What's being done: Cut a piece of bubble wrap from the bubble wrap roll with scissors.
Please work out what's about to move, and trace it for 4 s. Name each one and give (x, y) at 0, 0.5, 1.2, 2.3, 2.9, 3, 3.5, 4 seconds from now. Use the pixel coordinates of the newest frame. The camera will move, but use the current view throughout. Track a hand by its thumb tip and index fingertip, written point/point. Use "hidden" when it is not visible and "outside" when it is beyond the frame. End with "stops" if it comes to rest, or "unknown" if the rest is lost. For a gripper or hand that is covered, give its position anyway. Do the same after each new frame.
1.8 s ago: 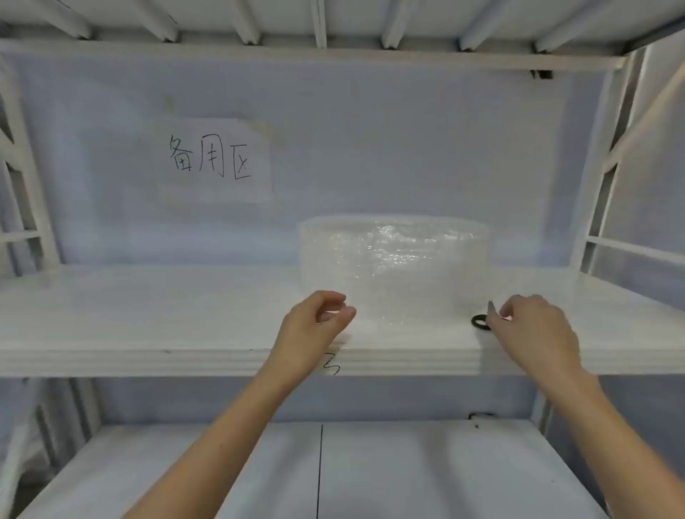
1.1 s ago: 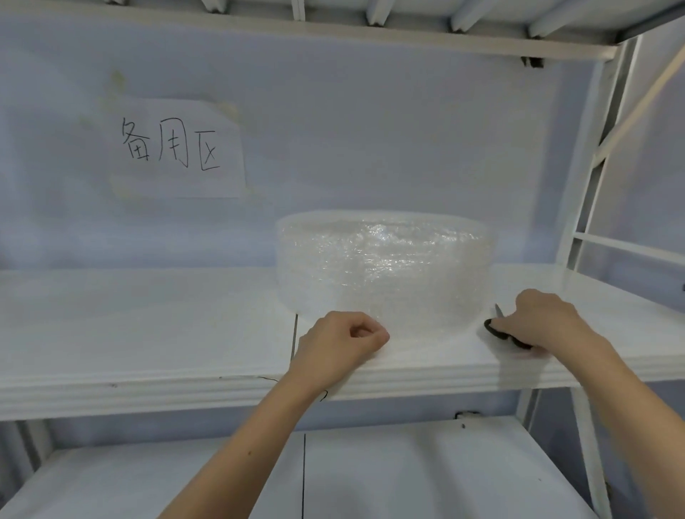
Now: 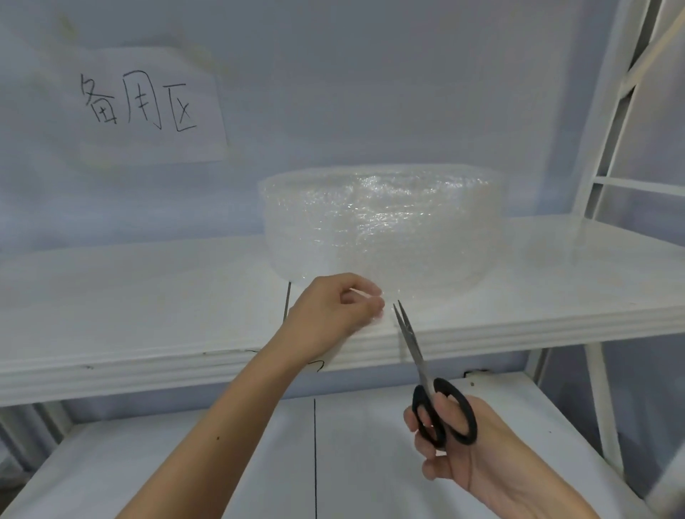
black-handled scissors: (427, 382) (433, 390) (411, 344) (392, 368) (385, 353) (386, 354) (383, 350) (380, 351)
left hand: (381, 300)/(382, 298) (378, 294)/(380, 302) (377, 288)/(377, 303) (354, 297)/(361, 308) (363, 314)/(365, 324) (360, 312)/(363, 322) (359, 319)/(362, 334) (348, 289)/(354, 319)
right hand: (429, 420)/(420, 437) (446, 408)/(434, 449) (414, 346)/(414, 395) (388, 374)/(405, 430) (379, 364)/(396, 411) (380, 360)/(396, 414) (379, 359)/(397, 408) (373, 360)/(394, 409)

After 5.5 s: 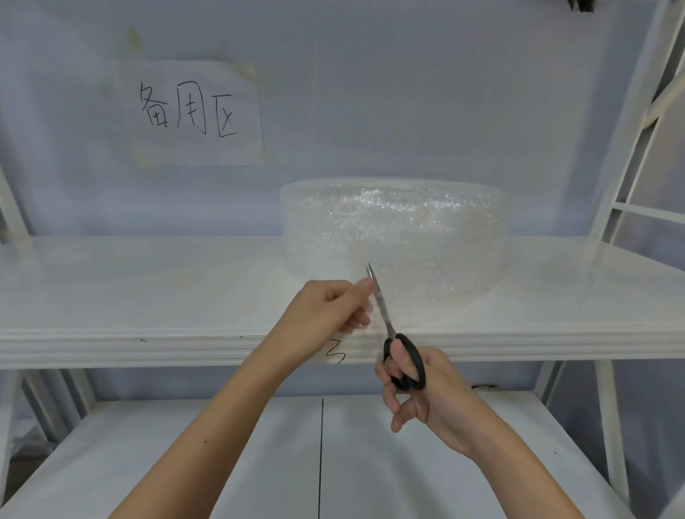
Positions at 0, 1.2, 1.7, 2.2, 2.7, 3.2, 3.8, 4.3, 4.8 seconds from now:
black-handled scissors: (391, 331) (393, 325) (393, 320) (392, 308) (388, 302) (386, 303) (388, 299) (389, 295) (383, 286)
small piece of bubble wrap: hidden hidden hidden (372, 339) (369, 345) (361, 328) (361, 336) (364, 340) (362, 343)
left hand: (373, 278)/(374, 313) (369, 270)/(366, 312) (372, 276)/(366, 314) (380, 286)/(372, 325) (383, 291)/(375, 329) (372, 249)/(373, 294) (372, 272)/(367, 305) (375, 277)/(369, 311) (376, 287)/(364, 316)
right hand: (382, 340)/(398, 385) (386, 332)/(396, 376) (379, 323)/(394, 372) (384, 312)/(378, 352) (383, 301)/(364, 347) (384, 310)/(387, 355) (380, 295)/(391, 346) (385, 301)/(393, 344) (382, 288)/(387, 335)

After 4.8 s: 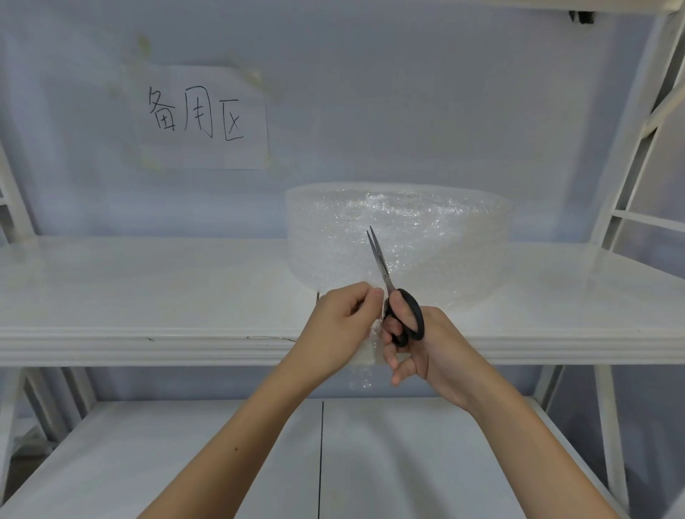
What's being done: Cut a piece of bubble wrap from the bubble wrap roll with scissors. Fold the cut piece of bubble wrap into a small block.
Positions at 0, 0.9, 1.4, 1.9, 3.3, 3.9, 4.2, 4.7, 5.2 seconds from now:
black-handled scissors: (391, 289) (523, 243) (514, 295) hidden (505, 297) stops
small piece of bubble wrap: (366, 345) (322, 331) (311, 335) (272, 317) (220, 283) (233, 287) (241, 284) (233, 282) (233, 279)
left hand: (381, 290)/(369, 318) (321, 274)/(337, 299) (317, 276)/(331, 300) (287, 264)/(304, 284) (226, 279)/(236, 270) (242, 273)/(243, 269) (255, 281)/(255, 282) (240, 262)/(250, 278) (244, 270)/(251, 284)
right hand: (388, 291)/(392, 337) (494, 244)/(496, 281) (511, 301)/(522, 305) (480, 285)/(491, 294) (235, 270)/(230, 273) (244, 261)/(247, 264) (248, 257)/(254, 262) (253, 253)/(249, 253) (251, 256)/(251, 252)

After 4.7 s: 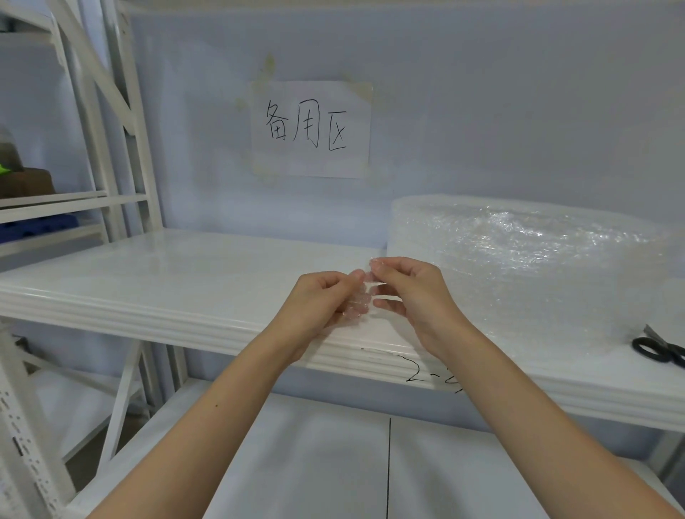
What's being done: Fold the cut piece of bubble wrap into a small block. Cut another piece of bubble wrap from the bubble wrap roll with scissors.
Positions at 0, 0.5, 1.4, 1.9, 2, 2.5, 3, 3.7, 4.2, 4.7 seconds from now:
black-handled scissors: (661, 346) (661, 346) (661, 346) (661, 346) (661, 346) (661, 346) (661, 346) outside outside (574, 439)
small piece of bubble wrap: (361, 293) (362, 290) (354, 292) (282, 294) (280, 295) (295, 295) (315, 294) stops
left hand: (361, 272)/(367, 290) (364, 281)/(367, 295) (349, 294)/(347, 295) (287, 285)/(279, 291) (282, 285)/(275, 293) (364, 267)/(363, 271) (525, 318)/(521, 325) (513, 328)/(519, 333) (514, 337)/(517, 346) (523, 331)/(523, 337)
right hand: (373, 264)/(367, 263) (371, 267)/(370, 263) (363, 268)/(362, 263) (363, 275)/(366, 251) (364, 276)/(365, 254) (446, 289)/(433, 284) (683, 336)/outside outside outside (548, 474)/(551, 485)

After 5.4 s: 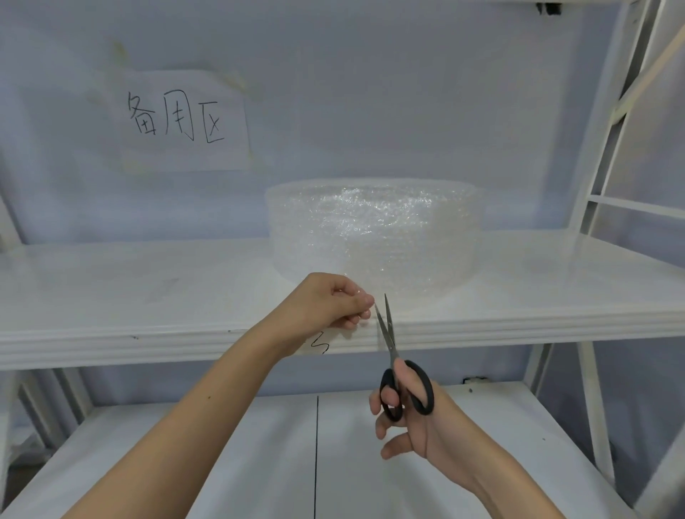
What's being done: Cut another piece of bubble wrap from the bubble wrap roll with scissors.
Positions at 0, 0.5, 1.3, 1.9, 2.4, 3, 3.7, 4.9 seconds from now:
black-handled scissors: (395, 358) (388, 338) (386, 335) (381, 323) (378, 326) (371, 317) (365, 307) (363, 306)
left hand: (371, 299)/(369, 305) (366, 301)/(366, 306) (365, 301)/(362, 308) (366, 311)/(364, 317) (358, 263)/(358, 304) (353, 277)/(354, 307) (356, 283)/(351, 313) (347, 273)/(349, 297)
right hand: (387, 363)/(395, 409) (382, 340)/(391, 384) (376, 343)/(396, 373) (369, 326)/(391, 361) (363, 332)/(389, 365) (360, 322)/(377, 355) (355, 311)/(371, 348) (352, 313)/(366, 348)

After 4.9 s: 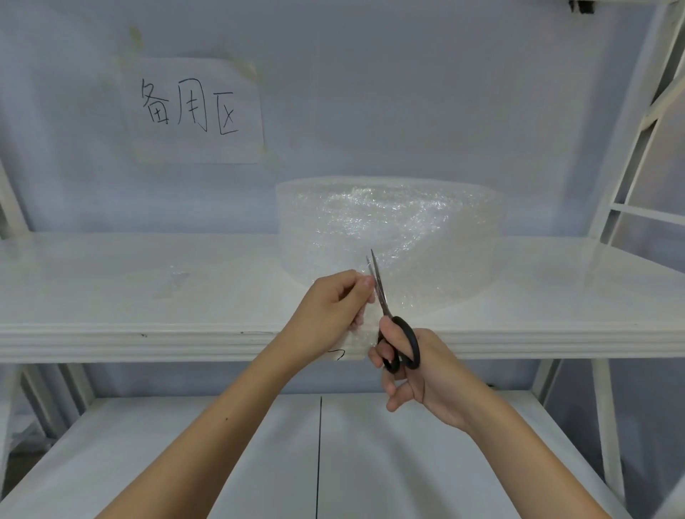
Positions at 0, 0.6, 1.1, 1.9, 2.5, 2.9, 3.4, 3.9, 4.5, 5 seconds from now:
black-handled scissors: (386, 314) (383, 299) (383, 295) (389, 301) (383, 302) (382, 293) (383, 291) (378, 277) (371, 291) (494, 263)
small piece of bubble wrap: (362, 327) (359, 331) (359, 329) (358, 315) (356, 307) (357, 309) (360, 316) (361, 316) (345, 314) (342, 310)
left hand: (368, 277)/(370, 303) (367, 277)/(369, 307) (369, 275)/(368, 307) (367, 256)/(371, 270) (362, 251)/(365, 263) (366, 256)/(364, 277) (370, 267)/(365, 288) (369, 274)/(364, 295) (349, 273)/(346, 292) (347, 268)/(345, 285)
right hand: (376, 322)/(388, 358) (371, 301)/(386, 342) (371, 296)/(385, 340) (377, 306)/(393, 343) (370, 306)/(381, 349) (369, 297)/(379, 341) (370, 292)/(381, 340) (367, 274)/(379, 324) (350, 296)/(364, 337) (460, 270)/(460, 292)

